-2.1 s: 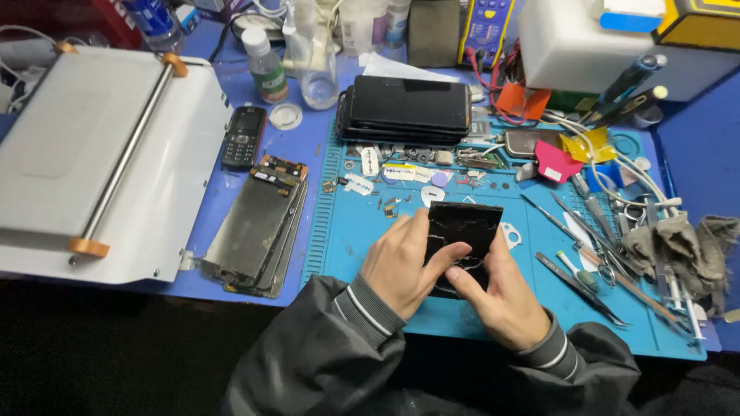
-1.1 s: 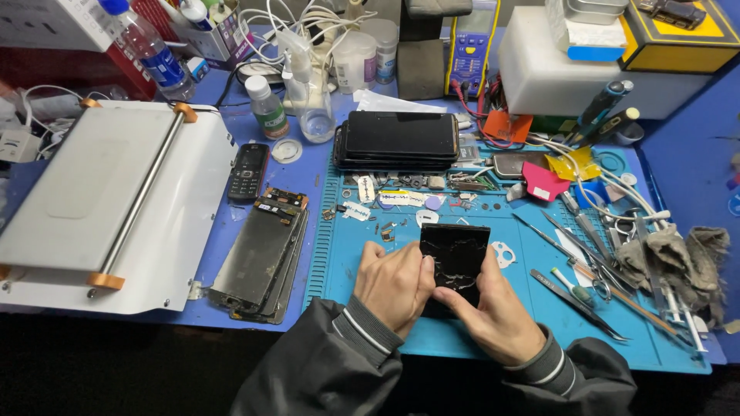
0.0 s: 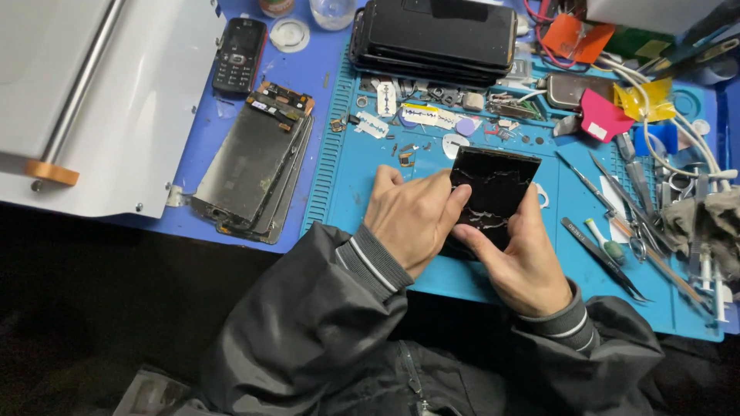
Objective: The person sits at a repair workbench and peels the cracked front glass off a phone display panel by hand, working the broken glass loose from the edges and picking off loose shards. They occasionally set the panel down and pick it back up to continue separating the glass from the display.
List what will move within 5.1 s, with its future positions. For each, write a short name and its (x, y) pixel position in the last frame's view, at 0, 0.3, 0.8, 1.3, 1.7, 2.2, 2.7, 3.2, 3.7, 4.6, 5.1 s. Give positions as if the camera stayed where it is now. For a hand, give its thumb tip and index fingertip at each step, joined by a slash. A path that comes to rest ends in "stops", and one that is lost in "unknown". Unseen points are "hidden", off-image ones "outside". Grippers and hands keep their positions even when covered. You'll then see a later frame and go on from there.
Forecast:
left hand: (464, 188)/(448, 200) (458, 188)/(441, 198) (452, 188)/(445, 192) (454, 186)/(437, 199) (447, 200)/(445, 185) (445, 191)/(435, 186) (440, 192)/(432, 195) (445, 187)/(457, 198) (447, 192)/(452, 189) (452, 198)/(457, 190) (458, 188)/(462, 194)
right hand: (461, 237)/(482, 181) (458, 236)/(482, 173) (457, 235)/(482, 170) (454, 235)/(478, 173) (455, 237)/(476, 179) (453, 236)/(476, 171) (464, 251)/(484, 169) (463, 193)/(496, 163) (460, 195)/(495, 167) (471, 198)/(498, 169) (469, 200)/(502, 164)

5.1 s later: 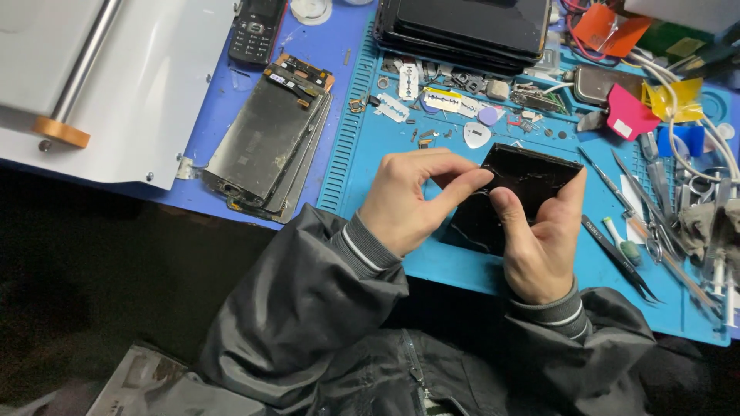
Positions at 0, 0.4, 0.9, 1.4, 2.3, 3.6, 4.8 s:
left hand: (483, 176)/(486, 182) (469, 184)/(483, 175) (474, 177)/(479, 179) (487, 203)/(486, 188) (495, 214)/(483, 193) (476, 217)/(469, 199) (473, 218)/(467, 202)
right hand: (491, 189)/(530, 154) (492, 189)/(525, 163) (489, 186)/(524, 158) (496, 188)/(530, 159) (499, 193)/(533, 165) (498, 207)/(535, 156) (485, 207)/(533, 165)

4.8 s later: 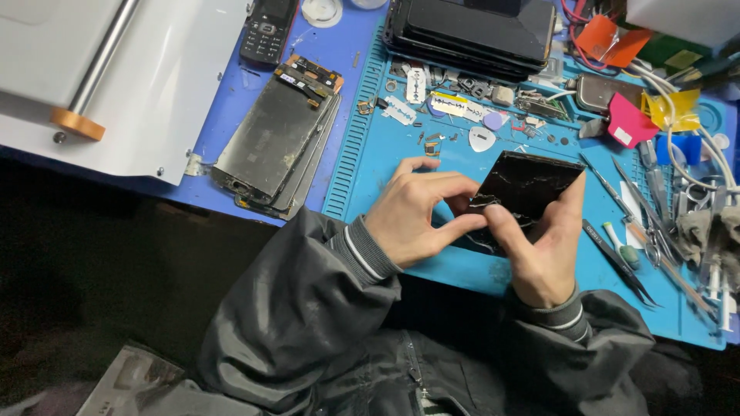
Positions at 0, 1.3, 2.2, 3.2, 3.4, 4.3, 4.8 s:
left hand: (480, 219)/(474, 203) (476, 218)/(482, 199) (484, 219)/(476, 201) (480, 217)/(479, 196) (484, 216)/(478, 197) (476, 194)/(474, 193) (464, 194)/(485, 182)
right hand: (492, 207)/(539, 167) (488, 194)/(528, 150) (498, 200)/(540, 166) (497, 195)/(536, 166) (510, 191)/(538, 165) (498, 194)/(525, 167) (491, 198)/(534, 166)

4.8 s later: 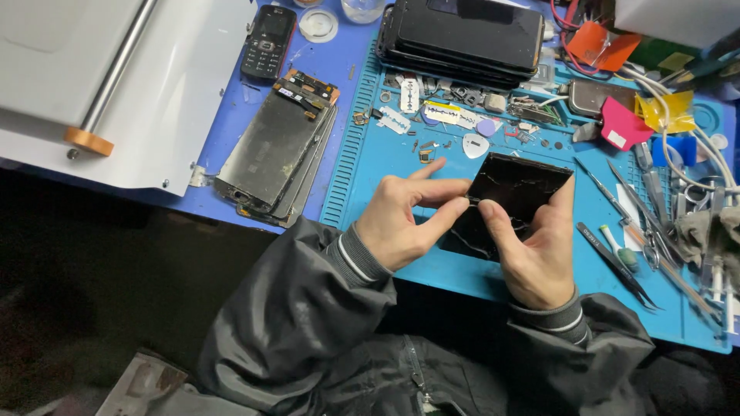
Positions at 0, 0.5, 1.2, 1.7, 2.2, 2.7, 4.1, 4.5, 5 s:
left hand: (456, 199)/(475, 187) (469, 198)/(474, 194) (470, 191)/(476, 192) (465, 201)/(485, 186) (470, 194)/(475, 190) (471, 215)/(486, 188) (471, 195)/(477, 192) (470, 214)/(483, 194) (473, 200)/(480, 195)
right hand: (481, 202)/(521, 169) (487, 197)/(514, 170) (482, 213)/(519, 172) (486, 197)/(519, 170) (478, 211)/(516, 167) (490, 195)/(525, 167) (470, 226)/(512, 177) (493, 206)/(519, 178) (479, 216)/(512, 175)

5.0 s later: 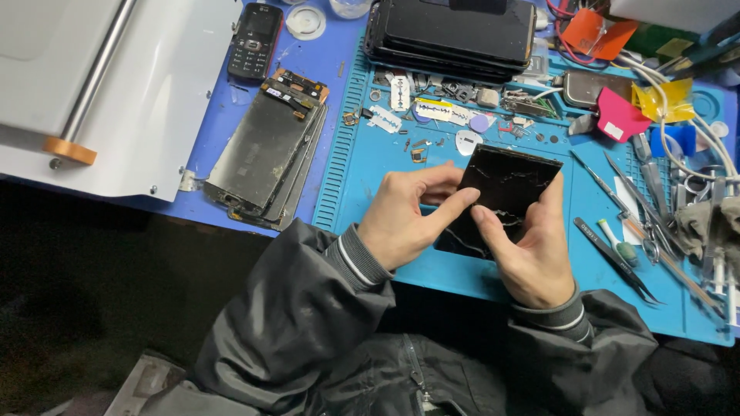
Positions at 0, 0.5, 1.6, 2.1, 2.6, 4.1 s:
left hand: (469, 194)/(476, 188) (464, 210)/(477, 178) (463, 194)/(480, 184) (456, 208)/(484, 181) (461, 199)/(479, 189) (465, 212)/(478, 199)
right hand: (476, 210)/(509, 167) (487, 191)/(520, 161) (476, 200)/(516, 166) (474, 205)/(514, 154) (471, 211)/(514, 168) (471, 210)/(511, 157)

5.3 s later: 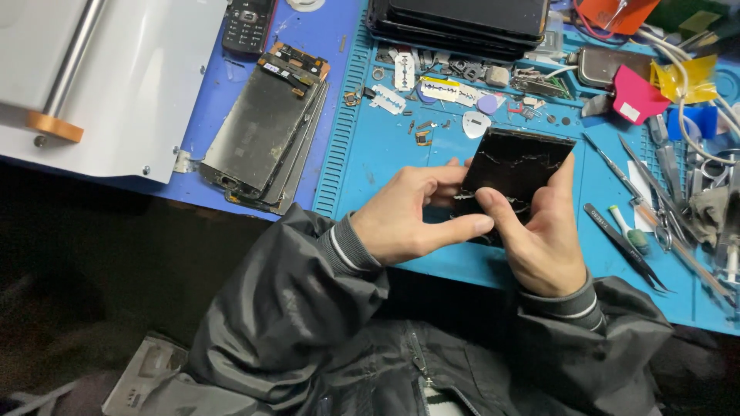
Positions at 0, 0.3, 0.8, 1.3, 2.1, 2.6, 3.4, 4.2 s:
left hand: (478, 225)/(485, 201) (479, 192)/(478, 206) (472, 212)/(471, 211) (468, 179)/(442, 214) (468, 184)/(481, 195) (475, 187)/(462, 209) (474, 189)/(459, 211) (470, 179)/(442, 219)
right hand: (481, 191)/(516, 145) (482, 208)/(518, 130) (488, 198)/(520, 131) (482, 206)/(523, 126) (497, 187)/(505, 171) (491, 199)/(515, 147) (494, 200)/(510, 154) (501, 205)/(505, 153)

